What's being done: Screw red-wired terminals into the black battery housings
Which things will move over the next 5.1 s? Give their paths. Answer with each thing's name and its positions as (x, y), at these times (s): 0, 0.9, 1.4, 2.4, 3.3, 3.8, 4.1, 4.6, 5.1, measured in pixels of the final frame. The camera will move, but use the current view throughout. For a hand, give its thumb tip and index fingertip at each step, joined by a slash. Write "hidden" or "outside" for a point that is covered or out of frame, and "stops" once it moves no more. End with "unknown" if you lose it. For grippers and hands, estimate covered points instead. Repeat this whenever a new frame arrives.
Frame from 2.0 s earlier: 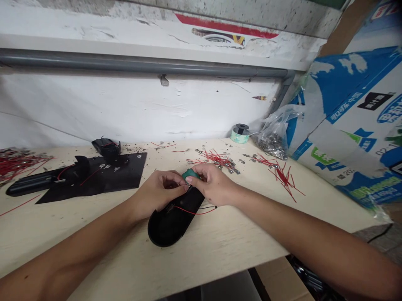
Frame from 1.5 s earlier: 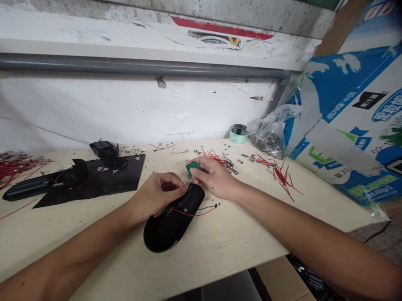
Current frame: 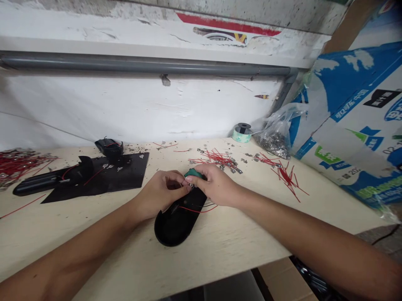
black battery housing: (180, 217) (180, 213) (182, 209) (192, 200) (194, 197) (195, 200) (197, 206) (197, 206) (196, 202)
small green tool: (192, 174) (194, 171) (212, 160) (209, 162) (211, 161) (210, 162) stops
left hand: (194, 188)/(191, 191) (195, 185)/(189, 188) (193, 180)/(186, 185) (183, 170)/(182, 164) (191, 185)/(196, 186) (193, 184)/(196, 191) stops
right hand: (188, 178)/(197, 185) (189, 172)/(198, 182) (207, 165)/(204, 160) (194, 165)/(202, 173) (197, 162)/(201, 172) (196, 164)/(202, 173) (194, 170)/(205, 177) (195, 171)/(206, 177) (196, 168)/(205, 174)

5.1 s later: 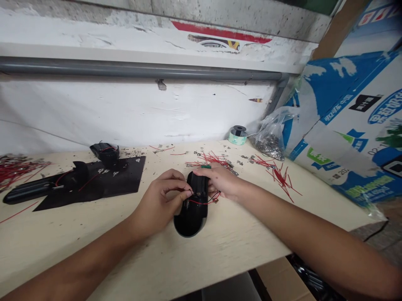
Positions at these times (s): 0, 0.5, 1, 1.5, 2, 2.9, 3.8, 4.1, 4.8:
black battery housing: (193, 206) (192, 208) (192, 206) (191, 207) (195, 210) (193, 210) (192, 210) (193, 209) (189, 193)
small green tool: (205, 167) (204, 168) (205, 167) (204, 168) (204, 169) (204, 169) (205, 168) (205, 168) (211, 159)
left hand: (191, 190)/(194, 194) (192, 190)/(195, 197) (189, 192)/(197, 190) (188, 192)/(193, 196) (189, 193)/(194, 200) (189, 193)/(192, 200) (187, 194)/(194, 201) (190, 195)/(196, 204) (188, 183)/(195, 178)
right hand: (192, 171)/(201, 177) (192, 173)/(202, 180) (192, 172)/(201, 180) (191, 172)/(200, 180) (191, 175)/(201, 182) (191, 174)/(201, 181) (191, 173)/(201, 179) (191, 174)/(200, 180) (208, 148)/(200, 154)

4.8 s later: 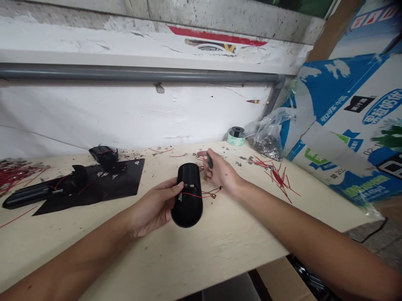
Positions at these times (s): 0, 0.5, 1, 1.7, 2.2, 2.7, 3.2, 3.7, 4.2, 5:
black battery housing: (188, 196) (187, 191) (186, 189) (186, 187) (187, 187) (187, 189) (186, 189) (187, 192) stops
small green tool: (209, 161) (209, 156) (201, 160) (193, 180) (201, 168) (211, 158) (198, 168) (194, 186) (192, 190) (192, 190)
left hand: (186, 185)/(194, 180) (185, 183)/(193, 176) (182, 181)/(190, 174) (182, 179)/(188, 169) (181, 180)/(189, 171) (182, 181)/(189, 172) (182, 182)/(190, 176) (185, 183)/(191, 173) (186, 185)/(192, 175) (185, 184)/(190, 177)
right hand: (206, 150)/(199, 156) (202, 153)/(202, 155) (200, 159)/(192, 155) (187, 178)/(188, 170) (197, 162)/(196, 162) (209, 151)/(205, 152) (194, 166)/(194, 160) (185, 182)/(190, 178) stops

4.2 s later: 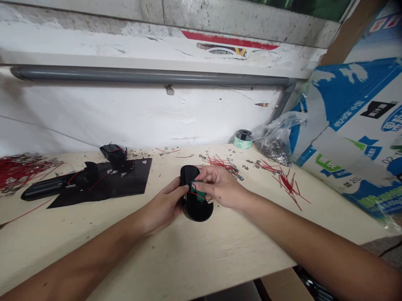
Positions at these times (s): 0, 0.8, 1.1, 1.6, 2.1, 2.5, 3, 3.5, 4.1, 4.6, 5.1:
black battery housing: (195, 195) (194, 194) (188, 193) (192, 186) (202, 171) (200, 174) (197, 188) (197, 193) (201, 183) (200, 183) (192, 192)
small green tool: (199, 191) (200, 192) (214, 168) hidden hidden hidden hidden hidden hidden hidden hidden
left hand: (194, 186)/(199, 176) (193, 185)/(197, 178) (190, 183)/(198, 177) (191, 189)/(192, 166) (197, 207)/(212, 180) (173, 171)/(175, 163) (189, 186)/(195, 184) (192, 188)/(195, 194) (187, 200)/(206, 188) (177, 178)/(180, 164) (191, 175)/(193, 179)
right hand: (191, 185)/(199, 182) (192, 183)/(199, 180) (210, 159)/(214, 162) (200, 168)/(206, 173) (207, 159)/(214, 168) (211, 155)/(220, 167) (199, 167)/(204, 175) (198, 170)/(207, 176) (204, 163)/(211, 168) (207, 162)/(217, 166) (206, 158)/(203, 161)

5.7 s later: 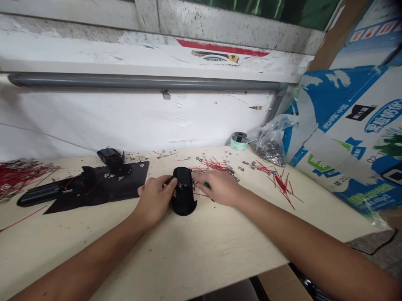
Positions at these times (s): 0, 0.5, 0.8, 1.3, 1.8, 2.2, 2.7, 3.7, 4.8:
small green tool: (207, 185) (208, 182) (209, 180) (211, 177) (210, 178) (209, 178) (206, 179) (193, 177) (196, 182)
red wire with metal terminal: hidden hidden hidden (201, 179) (204, 174) (181, 191) (171, 184) (184, 189) (189, 190)
left hand: (177, 177)/(179, 182) (179, 181)/(181, 186) (178, 183)/(177, 176) (177, 182)/(179, 175) (179, 181)/(183, 177) (181, 176)/(184, 180) (177, 172)/(178, 183) (186, 188)/(186, 200) (191, 192)/(189, 207)
right hand: (200, 184)/(192, 185) (202, 181)/(197, 179) (203, 179)/(199, 176) (206, 174)/(204, 176) (218, 149)/(219, 155) (186, 192)/(181, 191) (192, 182)/(190, 167) (188, 179)/(191, 176) (190, 183)/(197, 182)

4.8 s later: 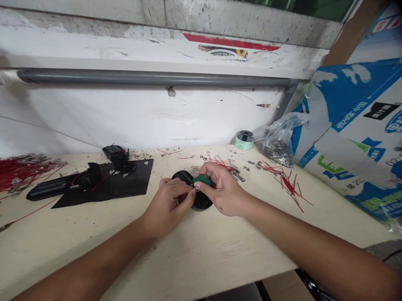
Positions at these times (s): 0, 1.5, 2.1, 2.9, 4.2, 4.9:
small green tool: (202, 181) (210, 178) (209, 179) (208, 180) (201, 181) (200, 191)
red wire with metal terminal: (193, 189) (183, 185) (184, 186) (187, 192) (168, 219) (165, 224)
left hand: (196, 191)/(194, 206) (193, 182)/(188, 188) (190, 184)/(190, 191) (190, 188)/(194, 194) (191, 178)/(191, 171) (191, 181)/(191, 174)
right hand: (196, 182)/(202, 181) (196, 181)/(198, 187) (195, 182)/(196, 187) (196, 180)/(201, 187) (195, 176)/(198, 176) (190, 181)/(201, 182)

